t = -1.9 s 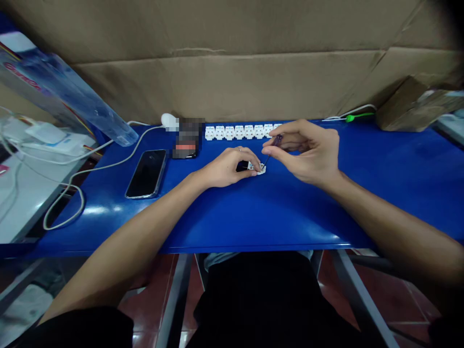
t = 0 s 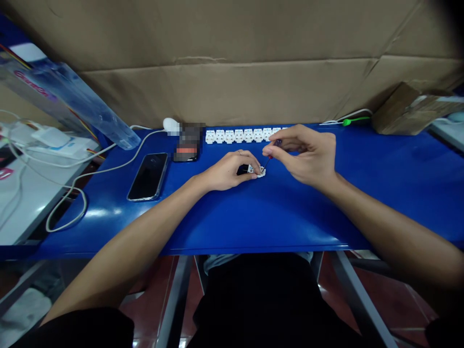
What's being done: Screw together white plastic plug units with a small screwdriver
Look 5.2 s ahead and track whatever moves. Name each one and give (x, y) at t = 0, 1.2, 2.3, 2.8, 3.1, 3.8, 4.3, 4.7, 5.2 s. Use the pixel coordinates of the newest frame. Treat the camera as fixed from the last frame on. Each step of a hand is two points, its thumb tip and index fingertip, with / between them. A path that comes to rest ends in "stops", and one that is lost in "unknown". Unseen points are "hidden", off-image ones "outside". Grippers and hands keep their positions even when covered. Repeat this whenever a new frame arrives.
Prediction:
right hand: (262, 151)/(268, 143) (269, 159)/(251, 148) (269, 159)/(253, 151) (263, 154)/(265, 140) (271, 154)/(257, 144) (265, 154)/(260, 144) (263, 162)/(258, 151) (263, 156)/(260, 141) (267, 157)/(255, 146)

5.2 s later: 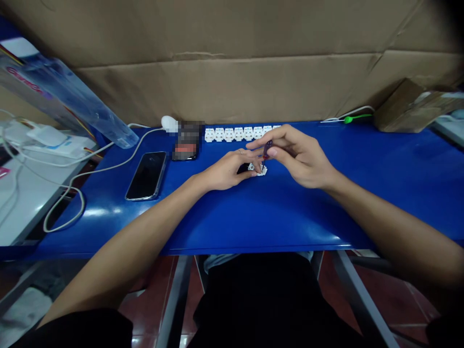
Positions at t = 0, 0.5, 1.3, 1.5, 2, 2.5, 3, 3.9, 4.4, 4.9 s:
small red-handled screwdriver: (266, 153) (271, 147) (267, 152) (268, 151) (271, 148) (270, 152) (273, 148) (277, 145) (303, 141) (315, 139)
white plastic plug unit: (258, 168) (259, 168) (258, 168) (260, 170) (259, 168) (259, 168) (260, 169) (261, 168) (260, 167) (305, 140)
left hand: (259, 173)/(262, 174) (258, 173)/(260, 173) (256, 175)/(262, 166) (258, 176)/(259, 166) (258, 174)/(260, 165) (257, 172)/(265, 163) (259, 176)/(258, 167) (257, 172)/(266, 163) (246, 162)/(248, 157) (245, 162)/(246, 157)
right hand: (267, 155)/(255, 144) (267, 143)/(268, 136) (270, 152)/(259, 143) (269, 151)/(264, 144) (268, 147)/(263, 128) (273, 151)/(263, 137) (272, 146)/(269, 137) (278, 140)/(273, 122) (261, 176)/(253, 158) (297, 148)/(302, 138)

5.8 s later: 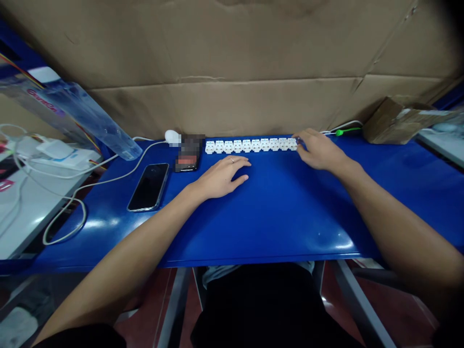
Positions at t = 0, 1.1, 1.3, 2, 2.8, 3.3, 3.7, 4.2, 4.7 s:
small red-handled screwdriver: (300, 143) (296, 164) stops
left hand: (247, 176)/(252, 167) (257, 201)/(255, 162) stops
right hand: (297, 145)/(290, 139) (257, 202)/(247, 162) (258, 202)/(248, 163) (258, 202)/(248, 163) (257, 200)/(247, 164) stops

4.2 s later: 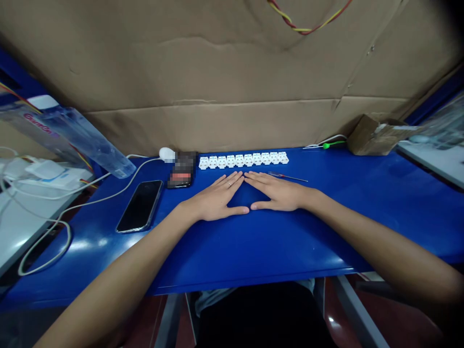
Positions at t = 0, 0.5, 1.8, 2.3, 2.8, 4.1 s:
white plastic plug unit: (204, 163) (204, 163) (204, 163) (204, 163) hidden (231, 194)
left hand: (251, 211)/(244, 176) (251, 211)/(244, 176) (251, 211)/(245, 176) (251, 211)/(246, 176) (226, 173)/(224, 165) (242, 194)/(231, 188)
right hand: (250, 212)/(242, 177) (249, 213)/(242, 178) (250, 212)/(242, 178) (250, 211)/(242, 177) (251, 211)/(243, 179) (257, 188)/(249, 178)

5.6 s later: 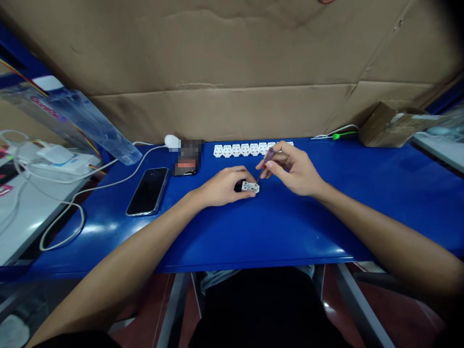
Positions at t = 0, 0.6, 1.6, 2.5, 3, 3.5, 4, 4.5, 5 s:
right hand: (262, 164)/(268, 162) (255, 165)/(253, 146) (256, 162)/(254, 145) (262, 163)/(266, 142) stops

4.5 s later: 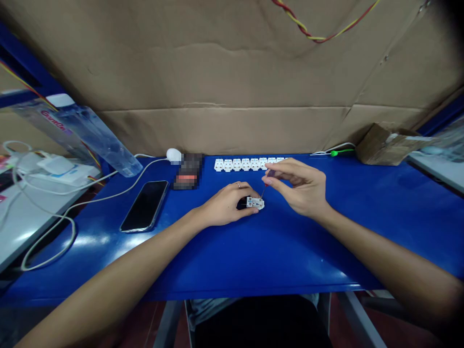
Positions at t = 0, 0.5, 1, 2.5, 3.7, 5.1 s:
small red-handled screwdriver: (267, 180) (267, 180) (268, 180) (268, 183) (268, 183) (266, 191)
left hand: (259, 211)/(263, 202) (259, 212)/(258, 206) (260, 213)/(264, 207) (258, 199)/(264, 202) (260, 202)/(263, 205) (213, 172)/(213, 174)
right hand: (265, 182)/(266, 165) (266, 181)/(267, 161) (269, 179)/(267, 159) (266, 186)/(262, 169) (266, 185)/(267, 166) (266, 192)/(260, 173)

